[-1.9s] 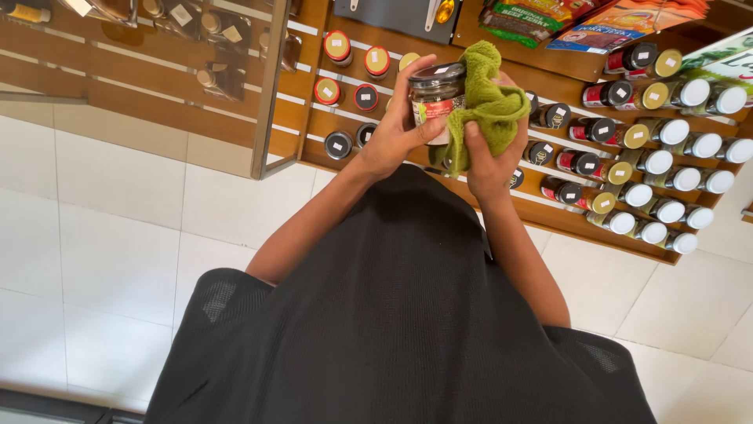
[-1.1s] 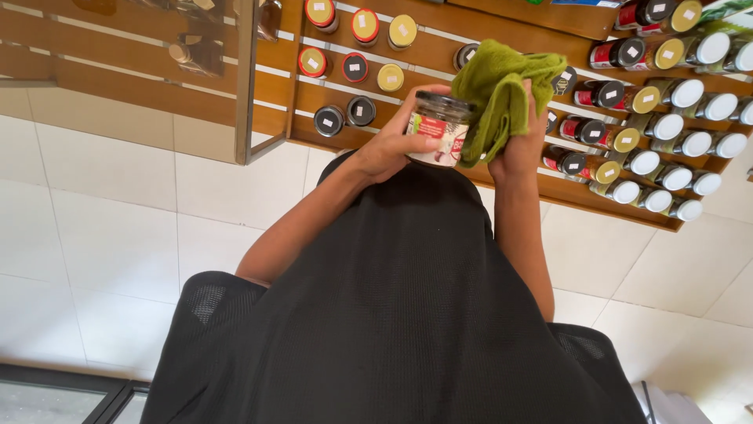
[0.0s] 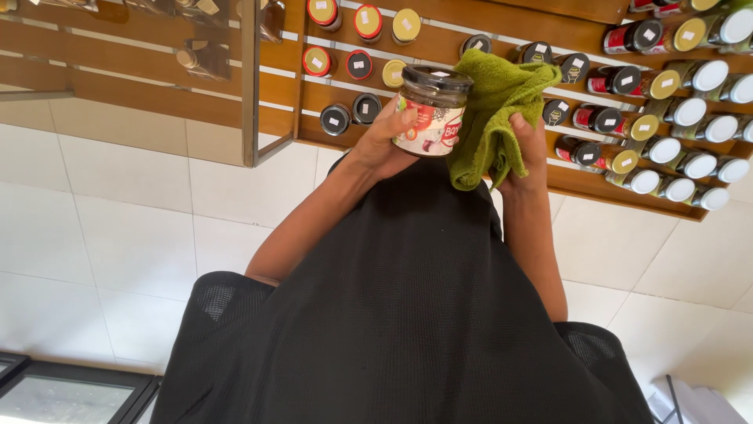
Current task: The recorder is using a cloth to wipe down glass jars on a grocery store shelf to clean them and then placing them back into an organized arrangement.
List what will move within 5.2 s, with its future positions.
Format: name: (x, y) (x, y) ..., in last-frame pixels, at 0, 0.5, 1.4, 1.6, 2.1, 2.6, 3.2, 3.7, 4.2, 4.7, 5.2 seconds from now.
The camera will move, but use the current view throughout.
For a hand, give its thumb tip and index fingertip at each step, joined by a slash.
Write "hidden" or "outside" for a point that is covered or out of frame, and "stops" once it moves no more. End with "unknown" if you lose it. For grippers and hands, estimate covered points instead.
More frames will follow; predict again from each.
green cloth: (497, 112) (499, 117) (502, 145) (488, 138) (496, 164) (500, 170) (485, 155) (434, 123) (432, 136) (431, 127) (395, 65)
black-lidded glass jar with red and white label: (431, 112) (439, 116) (488, 122) (494, 82) (491, 34) (475, 39) (451, 26) stops
black-lidded glass jar with red and white label: (335, 119) (335, 119) (335, 119) (335, 119) (335, 119) (335, 119) (335, 119) (335, 119) (360, 119) (358, 120) (393, 88)
left hand: (413, 115)/(447, 93) (428, 122)/(452, 69) (502, 152)/(542, 88) (512, 103)/(535, 56) (503, 48)/(527, 5) (483, 45)/(508, 10) (523, 40)/outside (414, 110)/(406, 86) (362, 126)/(351, 77) (346, 107)/(325, 85) (359, 68)/(363, 44)
right hand: (517, 116)/(503, 80) (517, 121)/(499, 84) (519, 120)/(497, 111) (508, 123)/(490, 117) (505, 156)/(498, 145) (509, 164)/(502, 154) (500, 144)/(489, 139) (452, 98)/(427, 102) (449, 114)/(436, 112) (444, 107)/(440, 105) (385, 97)/(407, 27)

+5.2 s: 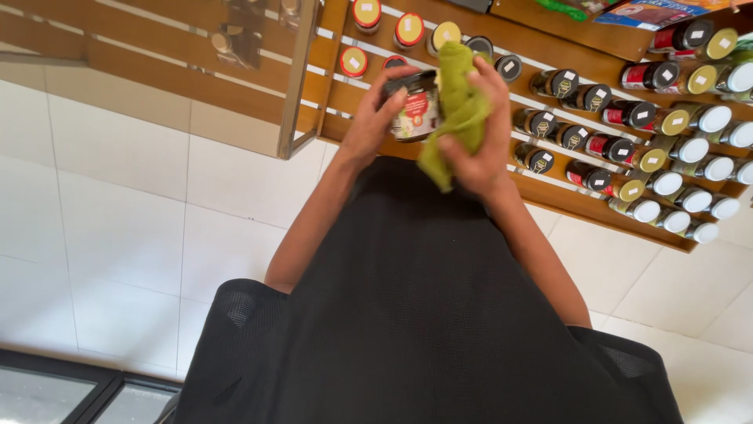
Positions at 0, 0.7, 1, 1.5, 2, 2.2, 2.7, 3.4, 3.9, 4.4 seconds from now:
green cloth: (456, 108) (546, 111) (560, 114) (550, 151) (554, 186) (547, 170) (525, 175) (511, 220) (572, 164) (532, 149)
black-lidded glass jar with red and white label: (412, 107) (463, 108) (471, 112) (463, 139) (473, 157) (471, 148) (460, 151) (453, 180) (454, 141) (458, 132)
left hand: (408, 101)/(410, 74) (490, 108)/(509, 73) (507, 114)/(521, 63) (512, 166)/(533, 77) (528, 205)/(565, 78) (508, 193)/(558, 82) (504, 196)/(549, 85) (478, 233)/(544, 108) (463, 121)/(516, 111) (499, 137)/(500, 90)
right hand: (441, 138)/(476, 74) (475, 150)/(572, 86) (488, 146)/(587, 98) (515, 158)/(570, 147) (559, 179)/(579, 140) (553, 171)/(577, 161) (516, 177)/(540, 177) (483, 228)/(519, 246) (529, 203)/(584, 138) (519, 164)/(544, 129)

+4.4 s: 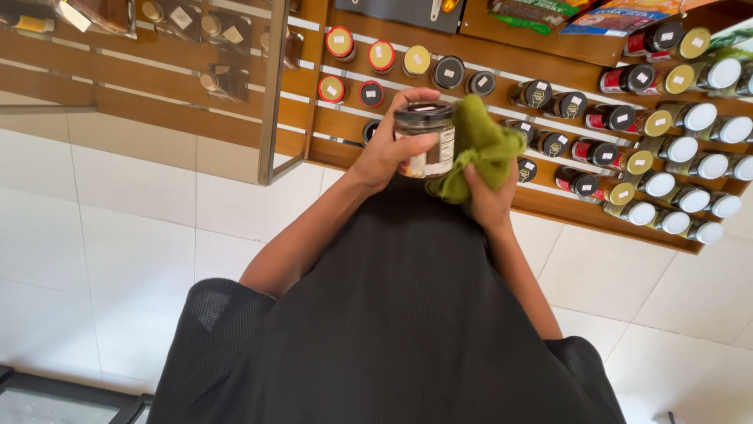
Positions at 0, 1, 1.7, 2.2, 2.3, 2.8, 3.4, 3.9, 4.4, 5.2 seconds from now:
green cloth: (480, 151) (457, 177) (460, 177) (465, 182) (471, 187) (485, 194) (482, 195) (482, 192) (444, 159) (386, 159)
black-lidded glass jar with red and white label: (425, 140) (450, 149) (451, 148) (453, 118) (457, 115) (446, 92) (445, 86) (443, 88) (419, 84) (419, 84)
black-lidded glass jar with red and white label: (372, 130) (372, 130) (372, 130) (372, 130) (372, 130) (372, 130) (372, 130) (372, 130) (372, 130) (356, 115)
left hand: (430, 140)/(435, 97) (468, 144)/(457, 117) (455, 165)/(460, 125) (446, 131)/(468, 107) (449, 126)/(476, 102) (452, 97)/(465, 92) (449, 92)/(460, 86) (451, 96)/(462, 88) (423, 140)/(423, 130) (358, 133)/(352, 90)
right hand: (467, 166)/(492, 131) (487, 146)/(453, 141) (478, 153)/(456, 142) (472, 174)/(464, 164) (480, 179)/(474, 169) (493, 191)/(484, 184) (490, 192)/(482, 187) (491, 188)/(483, 183) (451, 147)/(439, 146) (388, 148)/(389, 143)

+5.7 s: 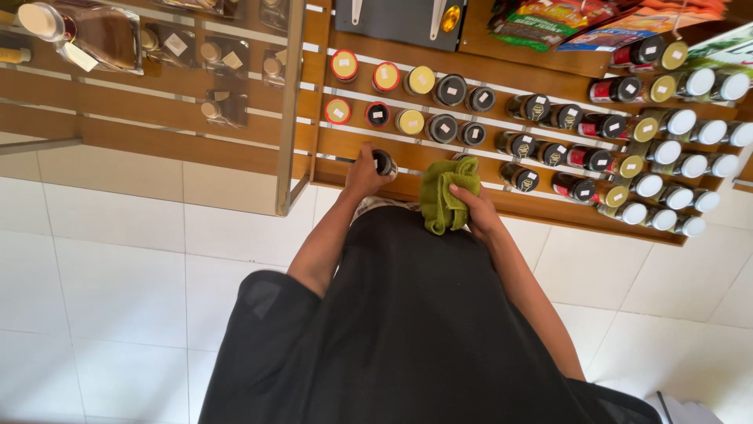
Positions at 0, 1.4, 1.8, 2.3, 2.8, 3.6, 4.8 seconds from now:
green cloth: (448, 193) (494, 222) (500, 226) (489, 228) (503, 245) (488, 256) (524, 189)
black-lidded glass jar with red and white label: (382, 164) (436, 175) (440, 176) (446, 177) (453, 178) (440, 206) (469, 170)
left hand: (393, 177)/(373, 147) (466, 170)/(482, 170) (490, 181)/(502, 167) (482, 171)/(501, 158) (481, 212)/(505, 186) (451, 239)/(512, 164) (483, 164)/(473, 148)
right hand: (453, 187)/(452, 173) (468, 234)/(511, 193) (482, 235)/(524, 206) (471, 235)/(514, 214) (473, 250)/(533, 230) (459, 257)/(521, 236) (534, 192)/(517, 165)

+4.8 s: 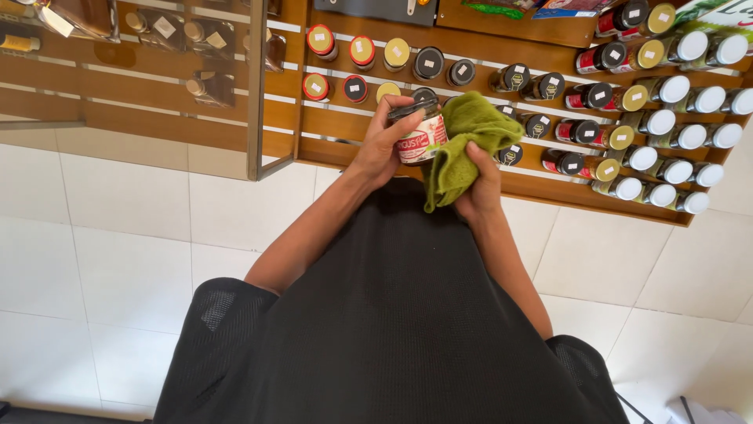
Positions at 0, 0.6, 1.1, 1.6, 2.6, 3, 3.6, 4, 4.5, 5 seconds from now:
green cloth: (467, 144) (419, 180) (446, 194) (456, 201) (473, 186) (482, 195) (483, 201) (481, 171) (449, 47) (445, 70)
black-lidded glass jar with red and white label: (418, 132) (402, 140) (417, 153) (419, 144) (410, 139) stops
small black-lidded glass jar: (460, 72) (460, 72) (460, 72) (460, 72) (460, 72) (460, 72) (459, 68) (459, 84) (383, 146) (354, 158)
left hand: (416, 116)/(411, 103) (414, 159)/(409, 113) (417, 163)/(425, 135) (419, 152)/(431, 126) (443, 143)/(440, 113) (467, 74)/(479, 41) (459, 76)/(474, 52) (479, 88)/(472, 56) (400, 144)/(386, 114) (369, 153)/(355, 127)
right hand: (473, 144)/(463, 122) (417, 173)/(408, 169) (445, 190)/(439, 185) (456, 196)/(456, 193) (474, 179)/(468, 176) (484, 190)/(478, 187) (488, 197)/(482, 195) (481, 165)/(485, 153) (442, 69)/(470, 30) (452, 73)/(455, 46)

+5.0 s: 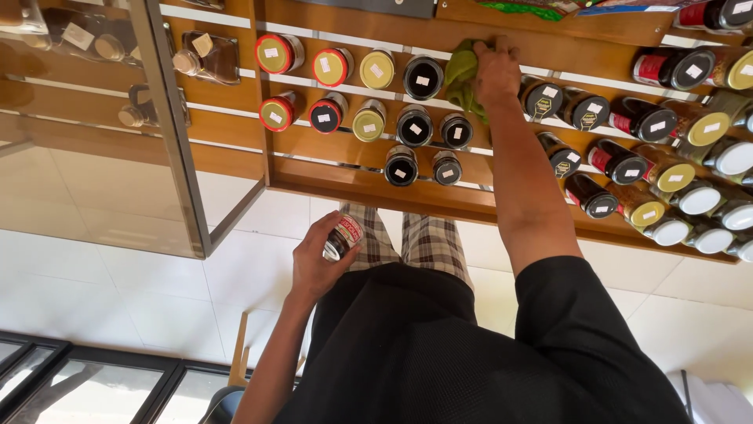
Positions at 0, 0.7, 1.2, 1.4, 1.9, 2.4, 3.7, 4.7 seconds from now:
green cloth: (464, 78) (501, 229) (483, 399) (465, 415) outside (462, 405) outside (483, 258)
small black-lidded glass jar: (341, 237) (392, 250) (452, 289) (428, 352) (407, 410) (417, 360) (415, 345) (524, 157)
left hand: (359, 246)/(339, 216) (387, 287)/(370, 214) (469, 324)/(486, 265) (444, 412)/(490, 309) outside/(465, 356) (385, 418)/(455, 313) (389, 377)/(469, 316) (538, 196)/(545, 138)
right hand: (473, 83)/(480, 45) (501, 246)/(527, 202) (422, 379)/(539, 422) (422, 387)/outside outside (436, 384)/(506, 397) (432, 391)/outside (468, 272)/(490, 219)

